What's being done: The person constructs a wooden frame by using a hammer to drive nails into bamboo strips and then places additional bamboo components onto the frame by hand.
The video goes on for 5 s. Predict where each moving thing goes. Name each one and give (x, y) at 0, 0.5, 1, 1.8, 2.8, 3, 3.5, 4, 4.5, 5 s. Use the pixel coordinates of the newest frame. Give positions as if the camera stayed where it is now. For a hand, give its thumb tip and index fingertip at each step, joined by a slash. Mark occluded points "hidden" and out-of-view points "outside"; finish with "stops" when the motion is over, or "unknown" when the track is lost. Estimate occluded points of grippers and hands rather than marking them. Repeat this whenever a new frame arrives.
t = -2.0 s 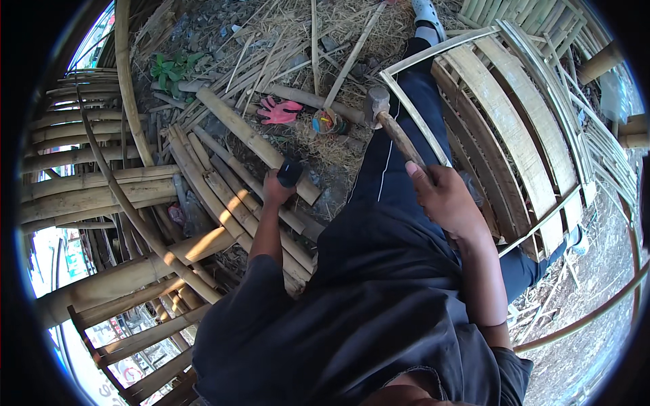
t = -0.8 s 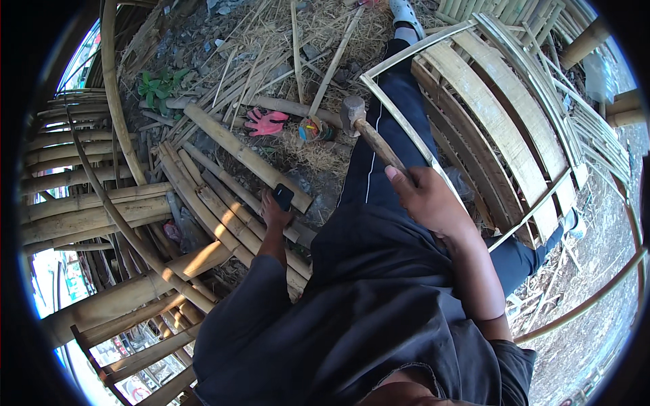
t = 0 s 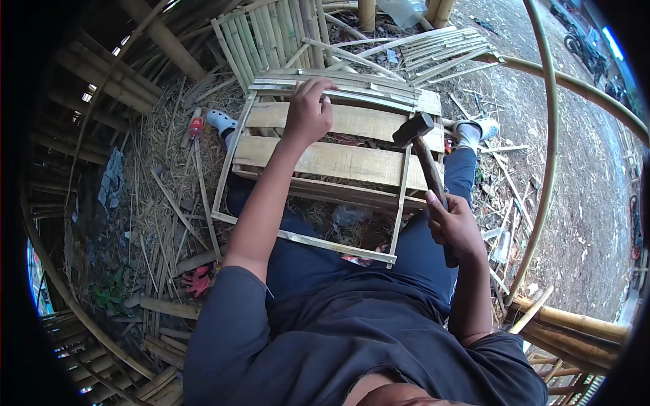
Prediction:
hammer with wooden handle: (429, 167) (464, 175) (437, 117) (435, 113) (437, 104) (430, 115) (437, 102) (430, 104) (424, 108) (443, 100)
left hand: (325, 99)/(334, 89) (389, 87)/(386, 75) (386, 88)/(383, 81) (388, 88)/(386, 82) (388, 87)/(386, 83) (388, 89)/(387, 84) (389, 89)/(388, 82) (389, 88)/(387, 84) (386, 92)/(386, 84) (390, 87)/(388, 83)
right hand: (427, 192)/(435, 214) (466, 186)/(455, 211) (436, 134)/(441, 158) (437, 133)/(447, 148) (439, 125)/(453, 142) (438, 134)/(455, 148) (440, 126)/(453, 145) (435, 125)/(452, 144) (431, 127)/(450, 144) (446, 122)/(459, 140)

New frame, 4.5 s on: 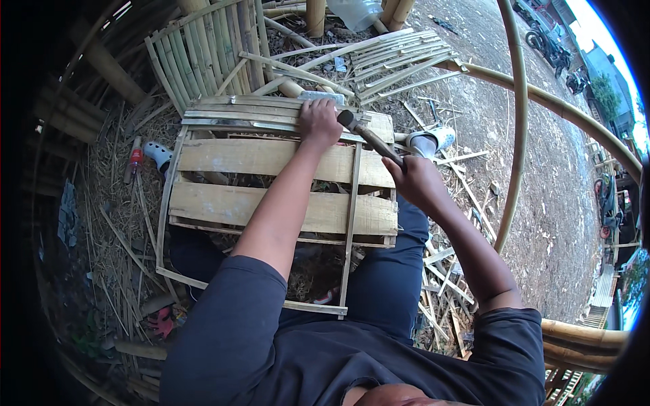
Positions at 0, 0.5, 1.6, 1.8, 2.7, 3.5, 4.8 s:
hammer with wooden handle: (377, 143) (401, 135) (391, 187) (394, 182) (390, 202) stops
right hand: (386, 162)/(407, 179) (403, 157)/(418, 175) (386, 202)/(396, 216) (392, 196)/(400, 213) (364, 147)/(373, 141) (362, 137)/(362, 131) (357, 132)/(369, 122)

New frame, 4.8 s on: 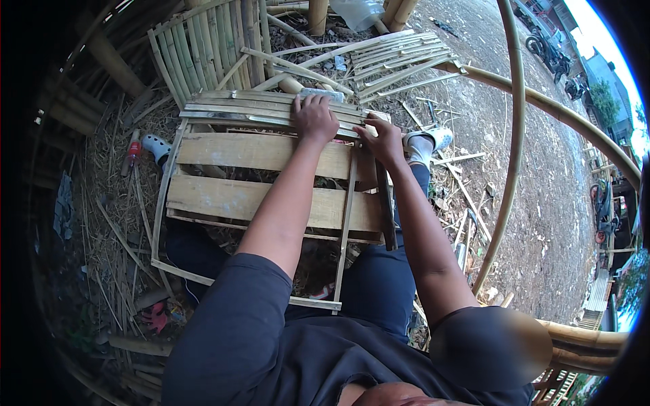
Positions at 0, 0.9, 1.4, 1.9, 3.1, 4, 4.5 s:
hammer with wooden handle: (384, 195) (384, 195) (388, 177) (392, 175) (382, 145) (369, 188) (368, 188)
right hand: (354, 130)/(366, 121) (362, 126)/(377, 117) (382, 195)/(401, 198) (390, 176)/(388, 188) (382, 157)/(389, 181) (380, 198)/(397, 197) (351, 130)/(367, 140)

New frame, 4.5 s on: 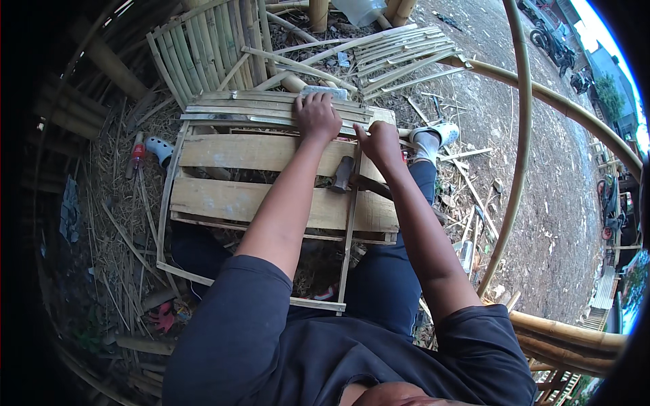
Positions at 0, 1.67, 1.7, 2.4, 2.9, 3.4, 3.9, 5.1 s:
hammer with wooden handle: (372, 186) (373, 185) (374, 182) (391, 142) (388, 131) (381, 135) (380, 146) (387, 176)
right hand: (353, 127)/(371, 137) (385, 209)/(391, 207) (382, 210)/(388, 208) (388, 164)/(397, 181) (385, 155)/(398, 175) (384, 160)/(399, 175) (386, 169)/(402, 179) (384, 196)/(394, 203)

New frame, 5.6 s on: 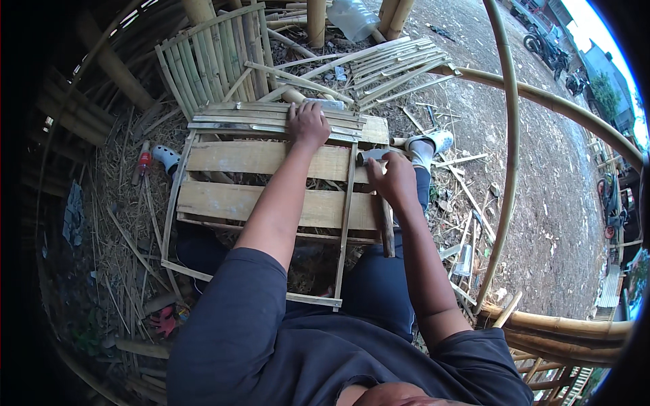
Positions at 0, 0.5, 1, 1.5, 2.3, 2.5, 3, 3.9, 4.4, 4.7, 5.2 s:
hammer with wooden handle: (386, 208) (386, 208) (386, 208) (386, 208) (386, 208) (386, 208) (386, 193) (381, 178) (372, 154) (370, 157) (368, 148)
right hand: (369, 163)/(386, 163) (355, 135)/(364, 139) (361, 133)/(368, 137) (358, 135)/(369, 135) (358, 135)/(366, 139) (356, 136)/(365, 139) (377, 219)/(404, 213) (380, 182)/(378, 199) (373, 169)/(379, 191) (373, 170)/(380, 188) (369, 168)/(376, 187)

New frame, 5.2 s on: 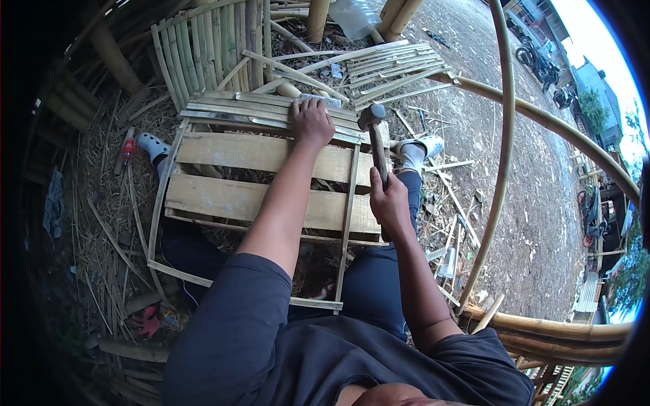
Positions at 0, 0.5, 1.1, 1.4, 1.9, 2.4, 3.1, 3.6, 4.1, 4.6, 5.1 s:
hammer with wooden handle: (378, 150) (393, 139) (376, 157) (389, 147) (379, 158) (373, 142) (398, 157) (388, 186) (388, 187) (386, 187) (392, 188)
left hand: (325, 110)/(322, 101) (326, 109)/(322, 97) (327, 109)/(323, 99) (329, 110)/(326, 100) (325, 108)/(322, 100) (324, 111)/(321, 102) (328, 113)/(324, 101) (315, 108)/(312, 93) (308, 102)/(290, 88) (342, 110)/(337, 93) (335, 112)/(335, 94)
right hand: (371, 170)/(376, 188) (383, 158)/(384, 177) (370, 176)/(375, 196) (379, 169)/(382, 186) (376, 174)/(379, 197) (372, 163)/(383, 181) (396, 178)/(403, 197) (382, 205)/(391, 216) (381, 206)/(389, 217) (380, 207)/(388, 215) (388, 206)/(391, 213)

